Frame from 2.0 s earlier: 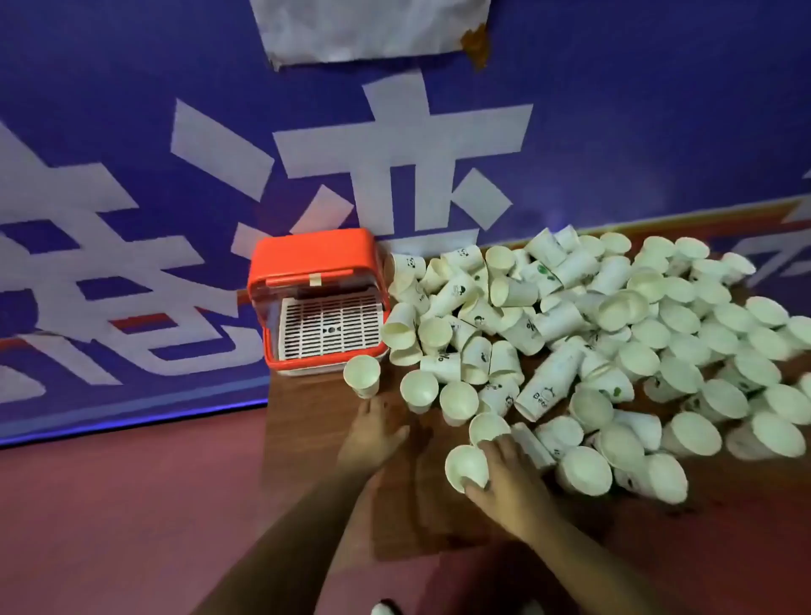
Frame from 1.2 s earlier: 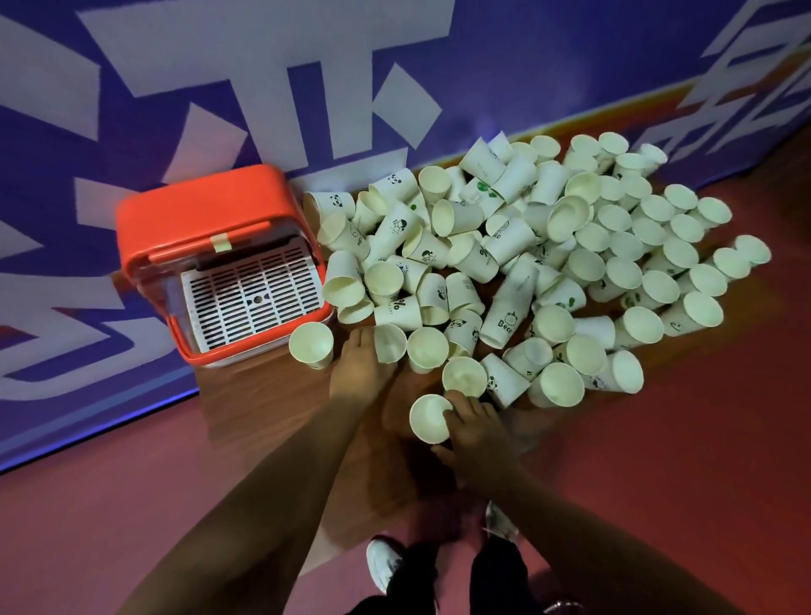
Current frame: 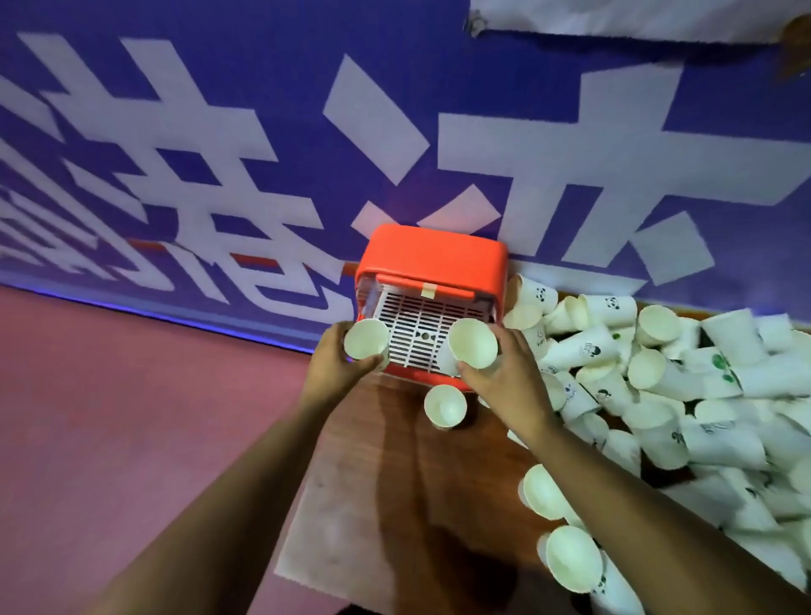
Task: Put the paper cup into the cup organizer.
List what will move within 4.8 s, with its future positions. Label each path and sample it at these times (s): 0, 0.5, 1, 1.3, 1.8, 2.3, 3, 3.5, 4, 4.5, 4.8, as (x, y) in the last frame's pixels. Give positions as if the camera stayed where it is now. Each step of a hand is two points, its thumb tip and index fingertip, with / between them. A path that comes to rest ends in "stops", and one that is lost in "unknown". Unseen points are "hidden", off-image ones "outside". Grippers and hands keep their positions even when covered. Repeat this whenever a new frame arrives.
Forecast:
white paper cup: (366, 340) (381, 331) (382, 336) (370, 331) hidden hidden hidden hidden hidden hidden hidden
white paper cup: (470, 345) (439, 344) (425, 336) (395, 326) (386, 342) (384, 340) (384, 340) (384, 340) (384, 340) hidden hidden
paper cup with green print: (445, 406) (445, 406) (445, 406) (445, 406) (445, 406) (445, 406) (446, 417) (465, 434) (397, 376) (376, 328) (389, 327)
paper cup with black print: (545, 491) (545, 491) (545, 491) (545, 491) (545, 491) (545, 491) (545, 491) (540, 484) (507, 432) (458, 378) (451, 373)
left hand: (383, 358)/(358, 331) (388, 353)/(375, 323) (385, 355)/(372, 318) (357, 320)/(361, 312) (369, 355)/(373, 326) (360, 363)/(364, 353) (439, 441)/(441, 396) (467, 452)/(468, 407) (405, 391)/(395, 353) (382, 344)/(369, 308) (388, 347)/(382, 311)
right hand: (457, 364)/(483, 325) (424, 360)/(454, 330) (411, 350)/(439, 323) (382, 343)/(408, 310) (380, 358)/(397, 324) (423, 370)/(435, 350) (474, 414)/(467, 419) (515, 493)/(565, 455) (490, 449)/(527, 408) (439, 390)/(472, 352) (432, 382)/(466, 350)

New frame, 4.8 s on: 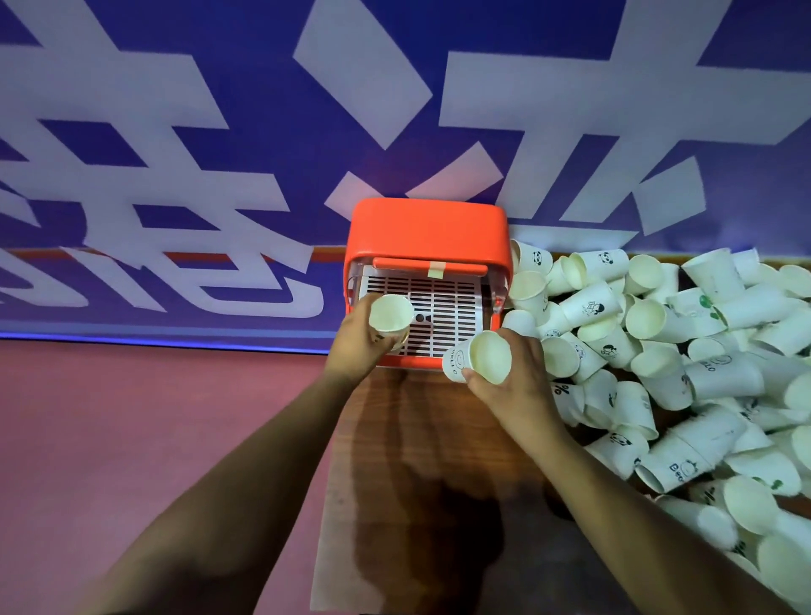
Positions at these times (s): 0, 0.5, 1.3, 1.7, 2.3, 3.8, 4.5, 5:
paper cup with black print: (479, 358) (449, 329) (386, 322) (381, 328) (374, 328) (374, 328) hidden hidden
white paper cup: (621, 527) (621, 527) (621, 527) (621, 527) (621, 527) (540, 470) (373, 320) (376, 324)
paper cup with panda print: (655, 533) (655, 533) (655, 533) (655, 533) (655, 533) (610, 487) (481, 334) (452, 341)
left hand: (397, 338)/(382, 299) (390, 345)/(370, 306) (373, 334)/(373, 305) (364, 339)/(360, 312) (483, 432)/(476, 426) (544, 489)/(509, 444) (395, 331)/(361, 300) (390, 347)/(361, 295)
right hand: (466, 372)/(494, 331) (436, 340)/(462, 306) (378, 341)/(390, 294) (379, 346)/(391, 301) (619, 454)/(637, 433) (616, 519)/(622, 475) (474, 352)/(503, 339) (453, 353)/(475, 324)

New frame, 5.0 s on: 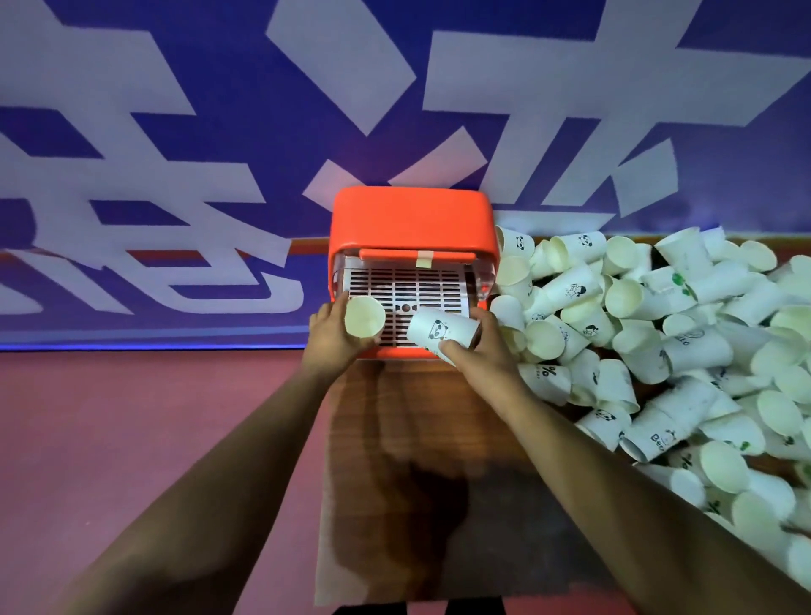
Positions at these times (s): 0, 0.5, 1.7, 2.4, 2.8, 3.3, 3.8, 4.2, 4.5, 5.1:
paper cup with panda print: (442, 330) (372, 311) (371, 320) (371, 320) (371, 320) (371, 320) (371, 320) hidden hidden hidden
white paper cup: (508, 317) (508, 317) (508, 317) (537, 336) (512, 345) (447, 365) (362, 297) (368, 315) (369, 318) hidden
white paper cup: (544, 340) (544, 340) (544, 340) (544, 340) (544, 340) (550, 344) (490, 324) (463, 308) (422, 304) (374, 317)
left hand: (379, 340)/(346, 288) (331, 308)/(340, 304) (482, 345)/(473, 324) (545, 369)/(531, 316) (535, 356)/(499, 325) (465, 371)/(430, 336) (385, 316)/(351, 281) (383, 336)/(353, 296) (368, 338)/(343, 292) (356, 334)/(354, 298)
right hand: (444, 342)/(464, 312) (368, 337)/(384, 287) (542, 332)/(544, 325) (573, 301)/(546, 327) (548, 407)/(548, 369) (566, 364)/(567, 363) (504, 334)/(508, 341) (466, 317)/(485, 280) (418, 322)/(435, 280) (378, 334)/(385, 292)

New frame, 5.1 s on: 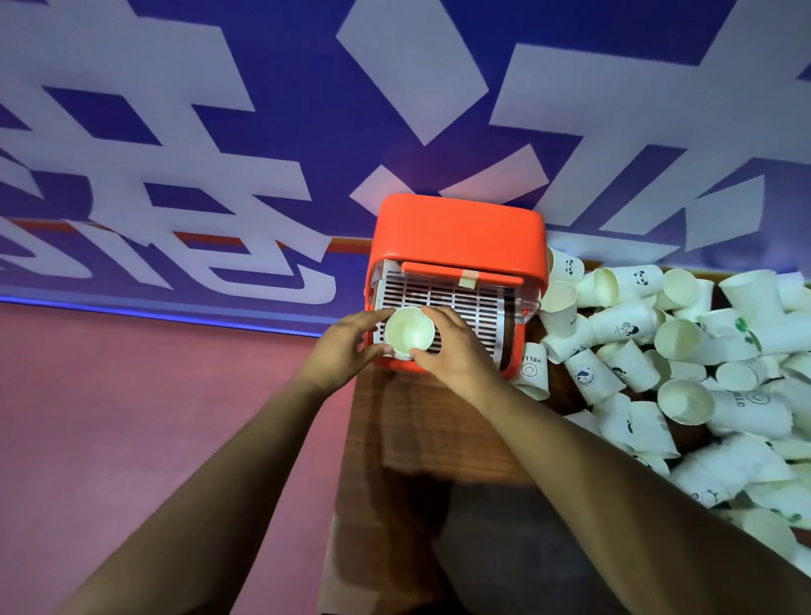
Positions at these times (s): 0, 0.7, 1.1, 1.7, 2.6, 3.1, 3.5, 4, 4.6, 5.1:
paper cup with percent sign: (562, 431) (562, 431) (568, 432) (559, 436) (491, 423) (402, 322) (402, 321) (396, 329) hidden hidden
paper cup with panda print: (616, 482) (616, 482) (616, 482) (617, 475) (566, 455) (522, 371) (493, 344) (433, 314) (404, 323) (402, 328)
left hand: (389, 348)/(392, 310) (433, 413)/(432, 390) (572, 453)/(557, 422) (582, 466)/(561, 412) (514, 445)/(489, 403) (416, 342)/(388, 295) (412, 346)/(392, 294) (384, 335)/(375, 304) (385, 335)/(385, 300) (378, 330)/(368, 307)
right hand: (412, 351)/(424, 307) (554, 425)/(563, 396) (632, 455)/(637, 434) (645, 511)/(636, 464) (568, 498)/(584, 442) (513, 390)/(538, 345) (487, 356)/(512, 323) (424, 333)/(450, 298) (397, 349)/(421, 303) (413, 356)/(440, 318)

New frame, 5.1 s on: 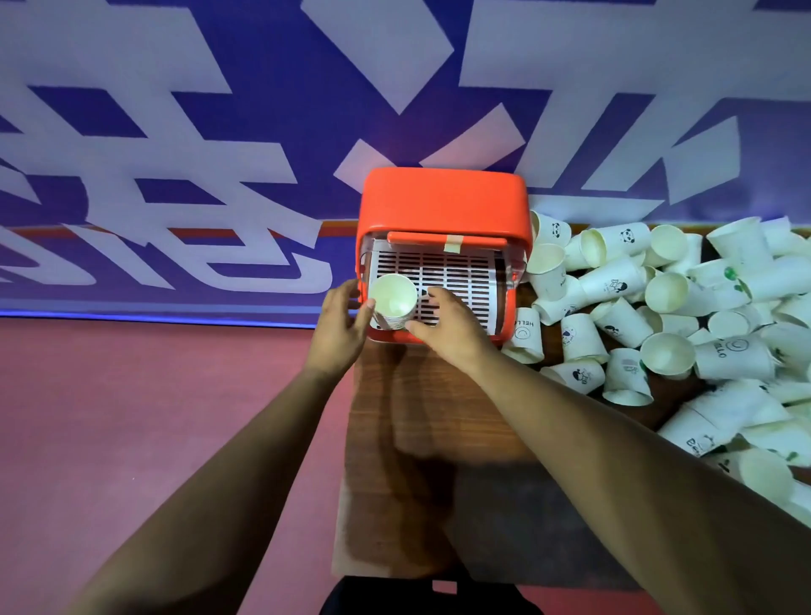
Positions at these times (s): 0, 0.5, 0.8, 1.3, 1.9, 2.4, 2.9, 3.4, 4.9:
paper cup with black print: (574, 375) (574, 375) (558, 380) (551, 383) (481, 323) (367, 283) (392, 297) hidden hidden
paper cup with green leaf print: (627, 377) (627, 377) (619, 374) (604, 377) (587, 334) (499, 307) (483, 291) (410, 284) (402, 296)
left hand: (370, 301)/(360, 281) (511, 382)/(516, 377) (582, 383)/(562, 359) (584, 405)/(560, 365) (507, 340)/(480, 318) (396, 292)/(358, 261) (406, 321)/(390, 276) (359, 290)/(361, 277) (489, 329)/(481, 320)
right hand: (406, 324)/(431, 286) (631, 388)/(642, 368) (651, 389)/(667, 392) (622, 381)/(642, 388) (605, 348)/(617, 326) (515, 304)/(528, 286) (490, 298)/(502, 251) (405, 308)/(433, 256) (600, 346)/(609, 336)

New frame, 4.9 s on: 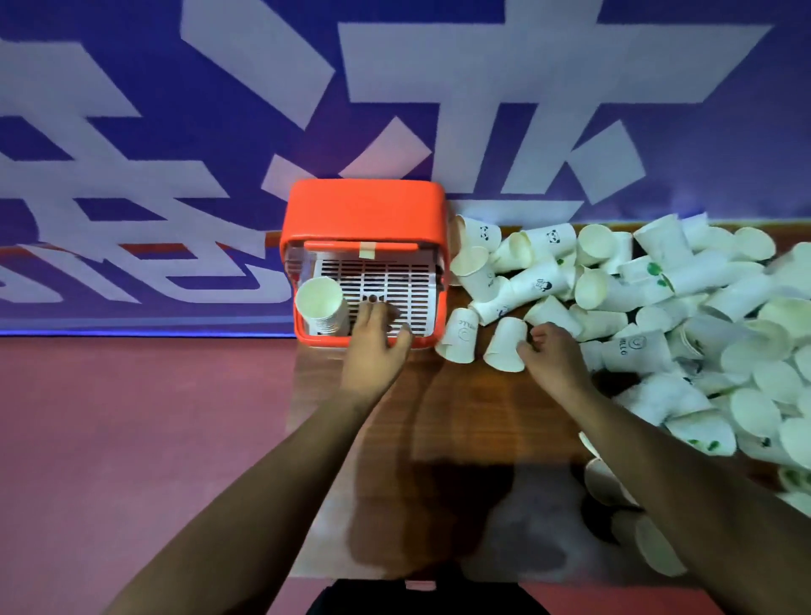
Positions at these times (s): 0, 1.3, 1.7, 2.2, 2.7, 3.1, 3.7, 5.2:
paper cup with HELLO smiley: (459, 335) (459, 335) (418, 450) (382, 374) (305, 297) (322, 280) (325, 305) hidden
paper cup with blue logo: (507, 344) (505, 377) (512, 405) (483, 376) (396, 302) (387, 289) (326, 281) (336, 278)
left hand: (404, 331)/(399, 322) (476, 403)/(476, 360) (462, 446)/(430, 403) (394, 374)/(375, 354) (289, 307)/(286, 308) (320, 301)/(304, 270) (319, 328)/(304, 283) (312, 311)/(324, 288)
right hand: (519, 343)/(532, 334) (507, 368)/(504, 367) (512, 401)/(521, 397) (481, 373)/(495, 358) (392, 304)/(420, 276) (380, 287)/(409, 266) (326, 303)/(338, 253) (338, 306)/(348, 283)

